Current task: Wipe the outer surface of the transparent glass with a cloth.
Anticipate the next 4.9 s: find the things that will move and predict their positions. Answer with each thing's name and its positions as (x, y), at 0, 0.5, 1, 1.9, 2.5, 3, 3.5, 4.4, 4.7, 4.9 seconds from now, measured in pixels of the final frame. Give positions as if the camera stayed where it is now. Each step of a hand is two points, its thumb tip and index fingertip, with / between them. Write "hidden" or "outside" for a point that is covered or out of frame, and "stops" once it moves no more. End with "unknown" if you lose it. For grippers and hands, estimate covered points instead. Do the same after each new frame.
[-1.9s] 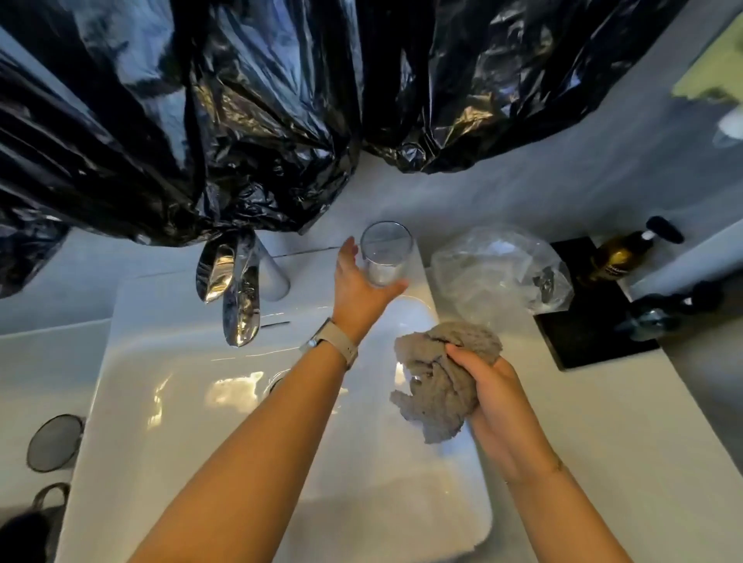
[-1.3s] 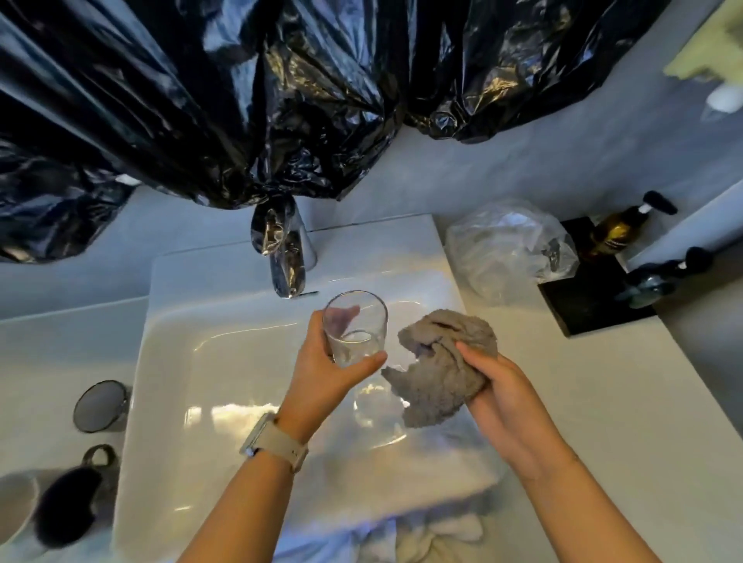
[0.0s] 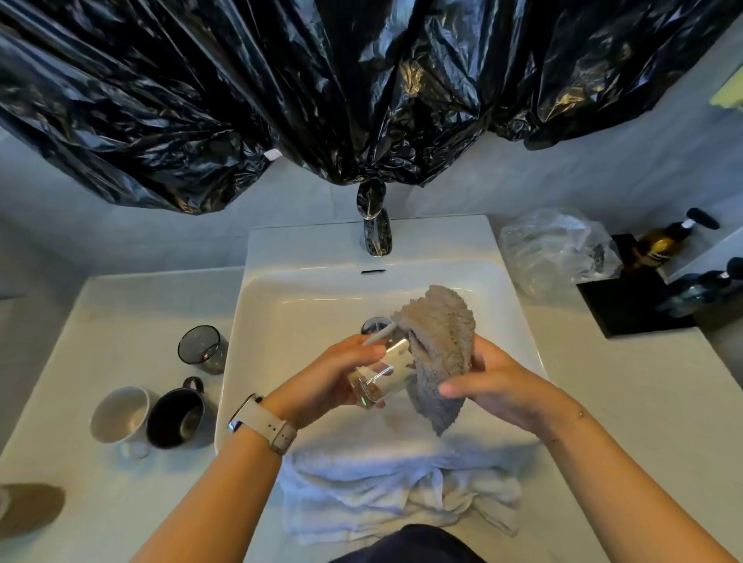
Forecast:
clear drinking glass: (382, 369) (379, 357) (385, 373) (404, 370) (416, 376) (412, 349) (417, 385) (412, 360) (417, 381) (431, 362)
gray cleaning cloth: (439, 351) (457, 349) (434, 377) (444, 386) (441, 405) (434, 392) (443, 404) (426, 407) (445, 417) (445, 393)
left hand: (386, 353)/(395, 350) (372, 340)/(389, 347) (393, 348)/(411, 372) (407, 332)/(426, 371) (405, 343)/(423, 381) (408, 328)/(396, 338) (402, 350)/(414, 377) (382, 325)/(394, 353) (402, 357)/(411, 363) (407, 326)/(425, 347)
right hand: (436, 385)/(416, 339) (429, 365)/(442, 322) (425, 408)/(406, 357) (419, 420)/(411, 399) (415, 433)/(401, 396) (421, 370)/(384, 351) (409, 437)/(406, 418) (392, 392)/(385, 376) (424, 373)/(389, 368) (408, 397)/(405, 384)

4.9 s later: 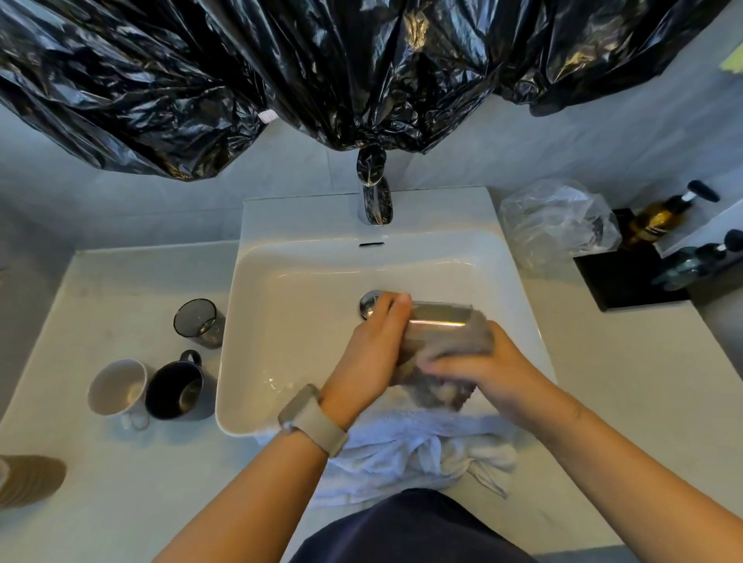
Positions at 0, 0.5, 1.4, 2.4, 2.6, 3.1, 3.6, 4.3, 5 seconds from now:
clear drinking glass: (434, 329) (404, 331) (414, 327) (394, 323) (401, 339) (385, 321) (385, 339) (397, 373) (386, 361)
gray cleaning cloth: (449, 358) (434, 371) (422, 373) (415, 356) (423, 371) (428, 332) (456, 349) (438, 343) (436, 338)
left hand: (411, 292)/(427, 314) (400, 317)/(404, 315) (383, 294)/(411, 317) (376, 305)/(389, 314) (382, 306)/(409, 331) (390, 307)/(385, 304) (359, 314)/(386, 339) (386, 340)/(404, 377) (373, 324)/(384, 358)
right hand: (411, 362)/(409, 350) (408, 344)/(384, 336) (391, 348)/(379, 336) (414, 299)/(400, 307) (401, 368)/(403, 369) (430, 293)/(399, 302) (436, 359)/(438, 368) (411, 357)/(423, 341) (414, 355)/(413, 329)

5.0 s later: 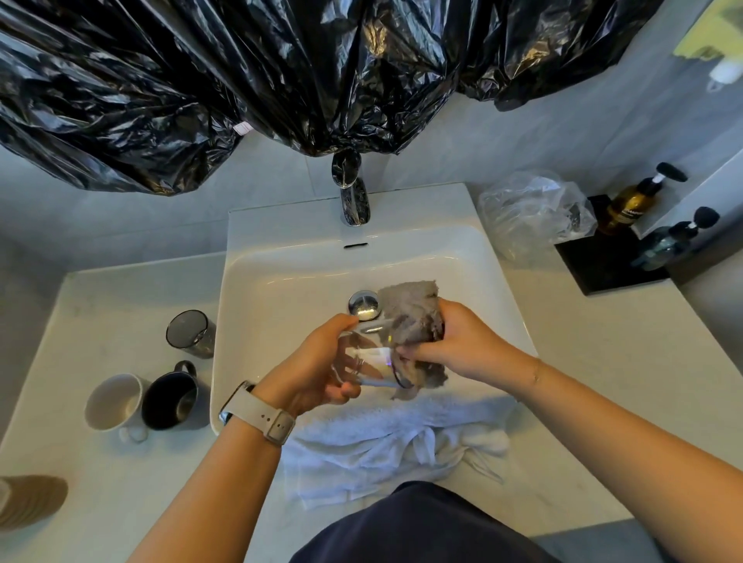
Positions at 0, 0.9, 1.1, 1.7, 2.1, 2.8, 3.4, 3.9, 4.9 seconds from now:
clear drinking glass: (371, 355) (379, 367) (374, 337) (373, 364) (397, 341) (357, 324) (339, 321) (332, 336) (329, 314)
gray cleaning cloth: (416, 329) (398, 340) (408, 365) (407, 344) (422, 382) (430, 316) (387, 315) (374, 316) (380, 352)
left hand: (357, 321)/(369, 353) (367, 327)/(378, 361) (347, 298)/(366, 327) (358, 325)/(372, 359) (369, 308)/(383, 317) (334, 278)/(380, 288) (357, 297)/(371, 305) (342, 313)/(361, 318) (300, 282)/(338, 286)
right hand: (396, 347)/(393, 322) (395, 347)/(398, 328) (385, 336)/(379, 334) (397, 348)/(402, 346) (410, 363)/(390, 374) (407, 362)/(404, 328) (347, 361)/(351, 330) (349, 345)/(345, 324) (360, 326)/(358, 362)

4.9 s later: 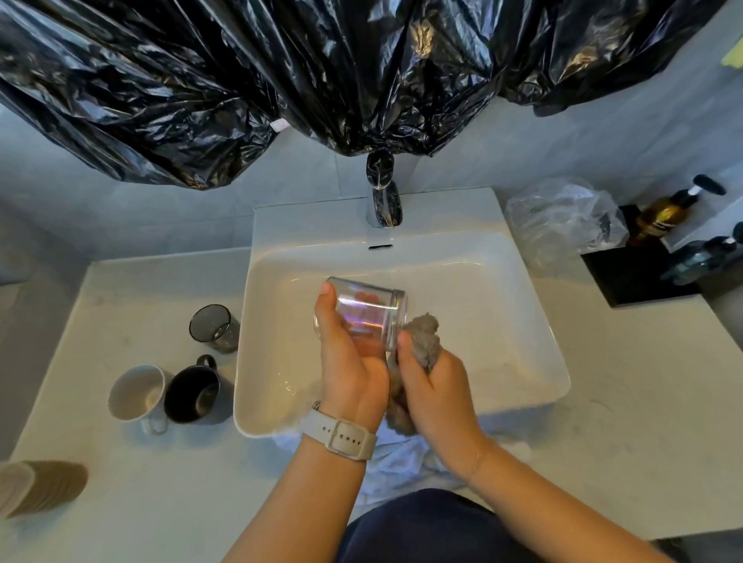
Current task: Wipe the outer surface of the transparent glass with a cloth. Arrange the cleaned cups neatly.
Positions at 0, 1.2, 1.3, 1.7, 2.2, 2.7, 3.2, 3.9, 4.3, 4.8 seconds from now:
clear drinking glass: (362, 316) (371, 306) (383, 316) (407, 320) (384, 315) (400, 314) (423, 337) (454, 335) (416, 349) (215, 390)
gray cleaning cloth: (416, 358) (425, 322) (446, 303) (457, 329) (438, 325) (464, 305) (443, 315) (575, 356) (620, 392) (620, 392)
left hand: (336, 283)/(372, 288) (353, 272)/(376, 291) (368, 281)/(381, 297) (445, 316)/(401, 297) (414, 292)/(402, 297) (434, 332)/(390, 279) (451, 365)/(442, 297) (489, 353)/(442, 307) (457, 363)/(402, 320) (257, 404)/(197, 358)
right hand: (399, 331)/(391, 366) (427, 273)/(402, 300) (450, 263)/(429, 272) (450, 291)/(415, 303) (430, 300)/(424, 300) (451, 279)/(438, 284) (433, 316)/(450, 332) (608, 362)/(609, 360) (564, 357)/(556, 335) (373, 396)/(357, 379)

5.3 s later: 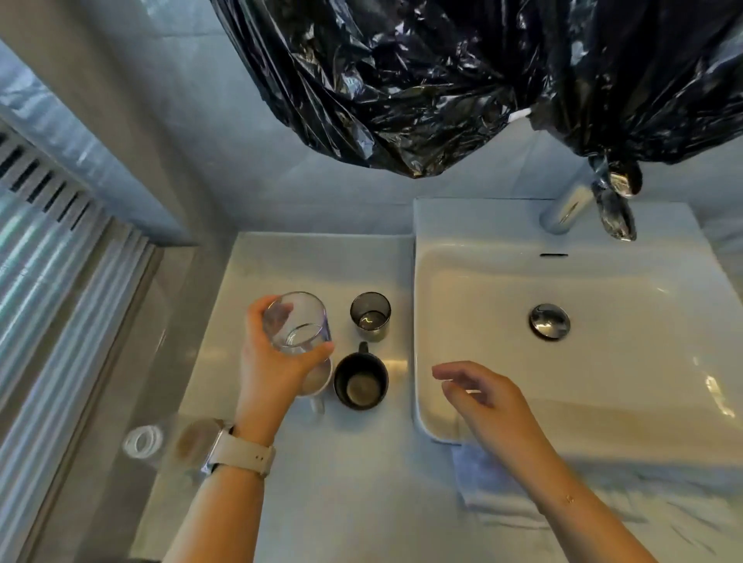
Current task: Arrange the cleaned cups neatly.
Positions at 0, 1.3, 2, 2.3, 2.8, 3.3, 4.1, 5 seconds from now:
clear drinking glass: (297, 326) (353, 241) (363, 235) stops
dark tinted glass: (370, 316) (379, 238) (398, 235) stops
black mug: (361, 380) (361, 380) (361, 380) (360, 377) (367, 394) (341, 378) (314, 249) (320, 228)
white mug: (315, 381) (315, 381) (315, 381) (315, 381) (305, 371) (285, 360) (268, 257) (278, 227)
left hand: (331, 348)/(284, 301) (359, 252)/(339, 219) (320, 289)/(325, 277) (312, 382)/(294, 370) (311, 399)/(327, 408) (280, 388)/(292, 399) (261, 286)/(263, 288) (272, 252)/(261, 253)
right hand: (444, 385)/(430, 374) (376, 242)/(388, 231) (375, 314)/(354, 303) (382, 348)/(353, 341) (396, 368)/(403, 373) (362, 382)/(373, 392) (312, 274)/(314, 283) (325, 255)/(332, 248)

